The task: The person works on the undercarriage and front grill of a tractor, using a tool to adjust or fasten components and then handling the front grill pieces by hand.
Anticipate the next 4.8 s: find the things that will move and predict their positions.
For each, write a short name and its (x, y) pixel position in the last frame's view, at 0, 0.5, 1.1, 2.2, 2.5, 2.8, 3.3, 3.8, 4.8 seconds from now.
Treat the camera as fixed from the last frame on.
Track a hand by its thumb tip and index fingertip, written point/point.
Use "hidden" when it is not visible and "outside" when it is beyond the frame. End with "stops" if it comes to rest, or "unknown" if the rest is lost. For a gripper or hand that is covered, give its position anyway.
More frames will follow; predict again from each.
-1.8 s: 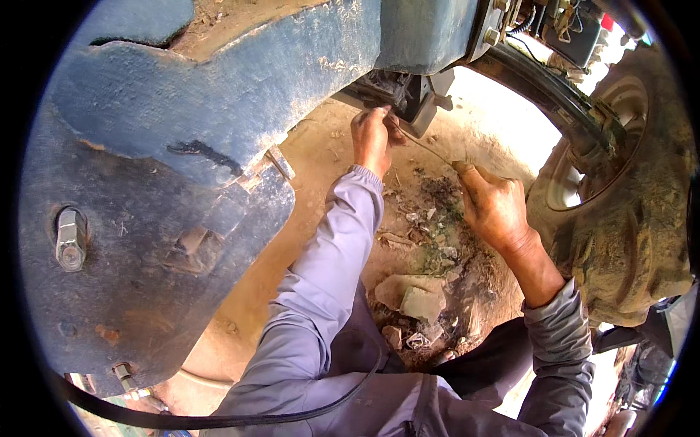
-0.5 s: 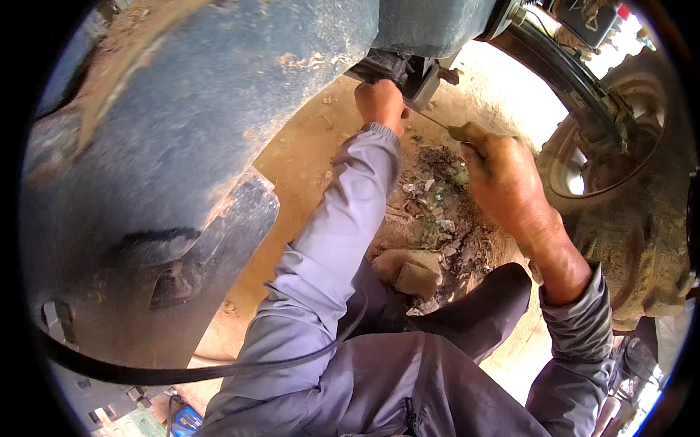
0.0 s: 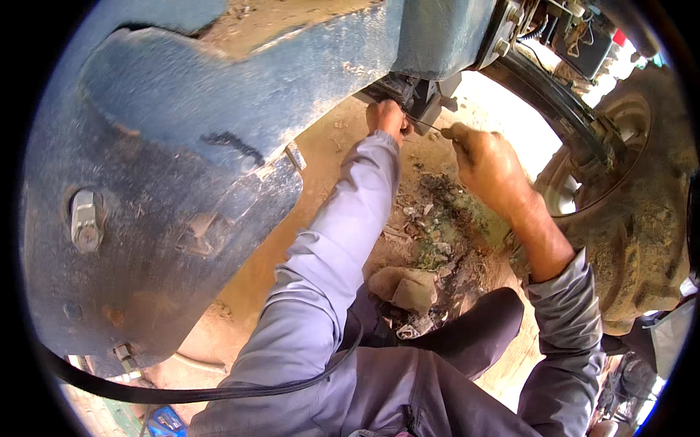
thin bent metal wire: (418, 120) (424, 132) (427, 132) (402, 117) (433, 188) (432, 224) (430, 262) (466, 371) hidden
left hand: (392, 104)/(399, 109) (389, 101)/(396, 108) (397, 104)/(404, 112) (374, 97)/(364, 94) (364, 103)/(358, 90) (348, 115)/(342, 110) (378, 210)/(370, 189) (416, 378)/(411, 345) unknown
right hand: (461, 150)/(451, 137) (464, 172)/(454, 155) (465, 161)/(457, 150) (461, 165)/(452, 145) (475, 240)/(472, 224) (476, 277)/(474, 263) (451, 303)/(447, 298) (478, 412)/(469, 411) outside

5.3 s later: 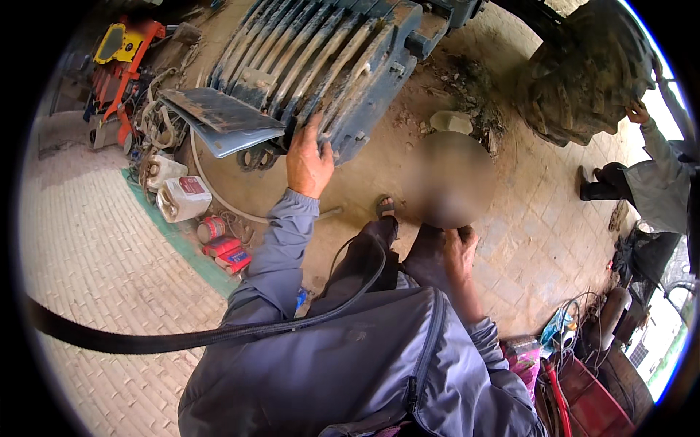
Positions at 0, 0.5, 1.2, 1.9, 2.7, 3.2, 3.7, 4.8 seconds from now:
thin bent metal wire: hidden (415, 161) (444, 78) (440, 31) (410, 11) outside outside outside
left hand: (325, 141)/(318, 114) (322, 152)/(312, 139) (326, 156)/(315, 145) (351, 99)/(336, 73) (357, 92)/(339, 70) (358, 93)/(338, 71) (360, 94)/(339, 71) (365, 94)/(342, 70)
right hand: (448, 221)/(444, 220) (440, 210)/(437, 210) (458, 127)/(455, 122) (460, 65)/(458, 65) (440, 38)/(440, 40) (421, 22)/(419, 25) (397, 9)/(398, 13) outside

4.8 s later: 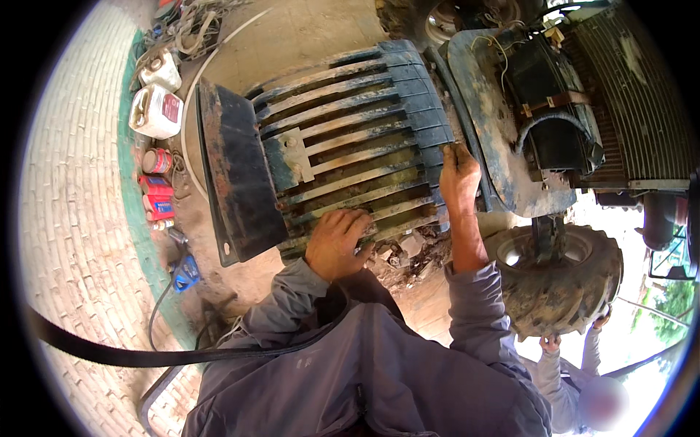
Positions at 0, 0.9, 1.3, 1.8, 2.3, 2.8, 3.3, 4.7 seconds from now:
thin bent metal wire: (439, 101) (422, 71) (384, 91) (297, 83) (287, 82) hidden hidden (386, 167)
left hand: (367, 246)/(370, 215) (373, 244)/(373, 217) (375, 244)/(376, 215) (278, 284)/(278, 271) (200, 256)/(195, 246) (197, 187)/(196, 176) (206, 135)/(212, 124) (196, 102)/(203, 100)
right hand: (449, 147)/(447, 146) (438, 108)/(436, 108) (403, 149)/(395, 151) (319, 163)/(321, 159) (294, 153)/(311, 153) (300, 190)/(308, 190) (315, 231)/(323, 237) (277, 208)/(281, 213)

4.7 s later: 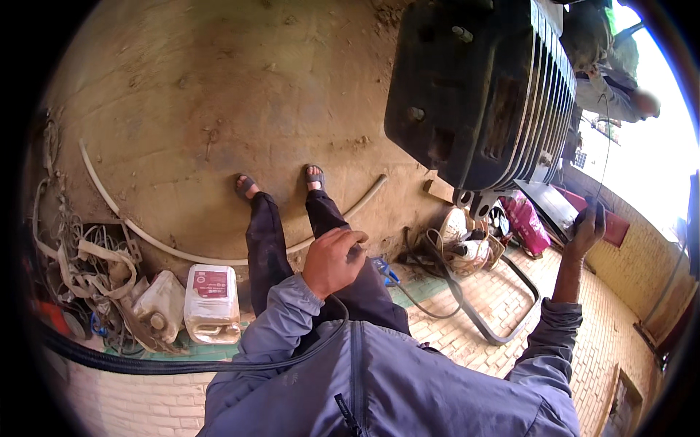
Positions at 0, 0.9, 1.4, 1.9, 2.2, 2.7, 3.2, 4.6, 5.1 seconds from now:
thin bent metal wire: (608, 147) (624, 176) (631, 190) (628, 192) (629, 190) hidden hidden hidden hidden
left hand: (363, 251)/(362, 239) (485, 167)/(476, 116) (505, 118)/(477, 73) (456, 76)/(429, 51) (437, 65)/(413, 44) (412, 77)/(404, 52) (408, 56)/(404, 34) (409, 74)/(415, 51) (410, 76)/(411, 53)
right hand: (594, 200)/(586, 197) (600, 215)/(593, 212) (605, 231)/(602, 226) (608, 234)/(601, 235) (610, 244)/(605, 245) (617, 267)/(611, 265) (618, 282)/(614, 275) (620, 290)/(615, 282) (614, 289)/(609, 280)

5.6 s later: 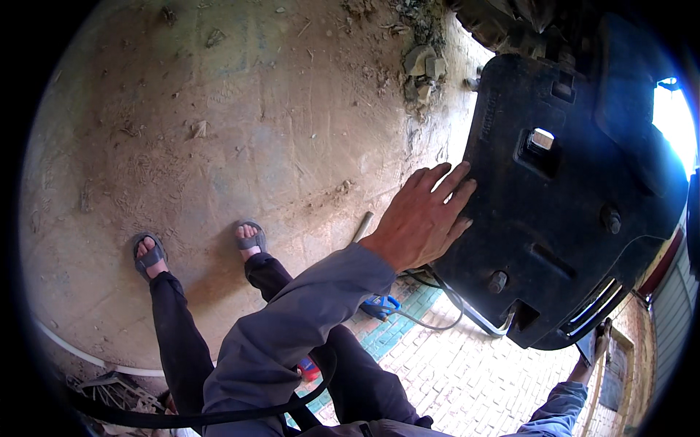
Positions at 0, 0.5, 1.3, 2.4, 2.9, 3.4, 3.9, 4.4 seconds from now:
thin bent metal wire: hidden hidden hidden hidden (629, 273) (613, 269) (614, 278) (619, 284)
left hand: (464, 221)/(471, 183) (462, 227)/(468, 190) (450, 249)/(456, 211) (466, 232)/(452, 194) (455, 187)/(436, 180) (568, 226)/(558, 182) (585, 287)/(573, 276) (580, 275)/(570, 284)
right hand: (608, 324)/(605, 319) (610, 325)/(608, 319) (617, 328)/(614, 324) (609, 324)/(605, 321) (598, 320)/(593, 316) (589, 313)/(584, 308) (595, 310)/(592, 304) (599, 310)/(598, 306)

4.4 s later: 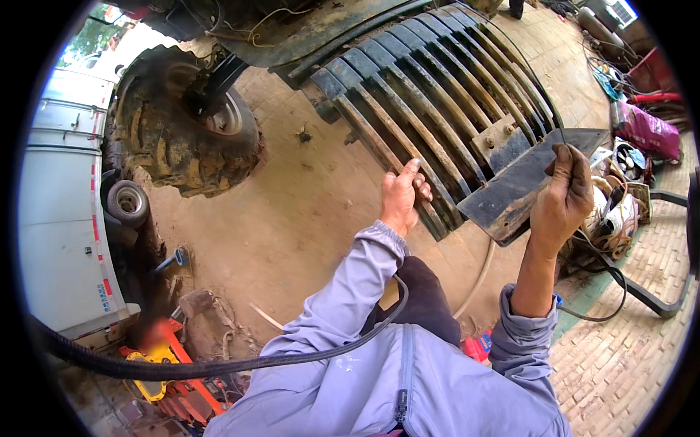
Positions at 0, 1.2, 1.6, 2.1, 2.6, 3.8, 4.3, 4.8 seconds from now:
thin bent metal wire: (542, 90) (517, 294) (509, 289) (532, 260) (601, 251) (562, 45) (547, 48) (545, 45)
left hand: (416, 159)/(412, 171) (418, 146)/(415, 159) (415, 165)/(412, 170) (409, 175)/(399, 183) (409, 179)/(397, 190) (422, 197)/(409, 206) (413, 179)/(407, 187) (406, 183)/(400, 193)
right hand: (562, 150)/(556, 147) (525, 346)/(518, 341) (505, 338)/(497, 341) (536, 303)/(529, 305) (598, 284)/(589, 287) (608, 114)/(604, 113) (593, 106)/(588, 107) (591, 111)/(587, 111)

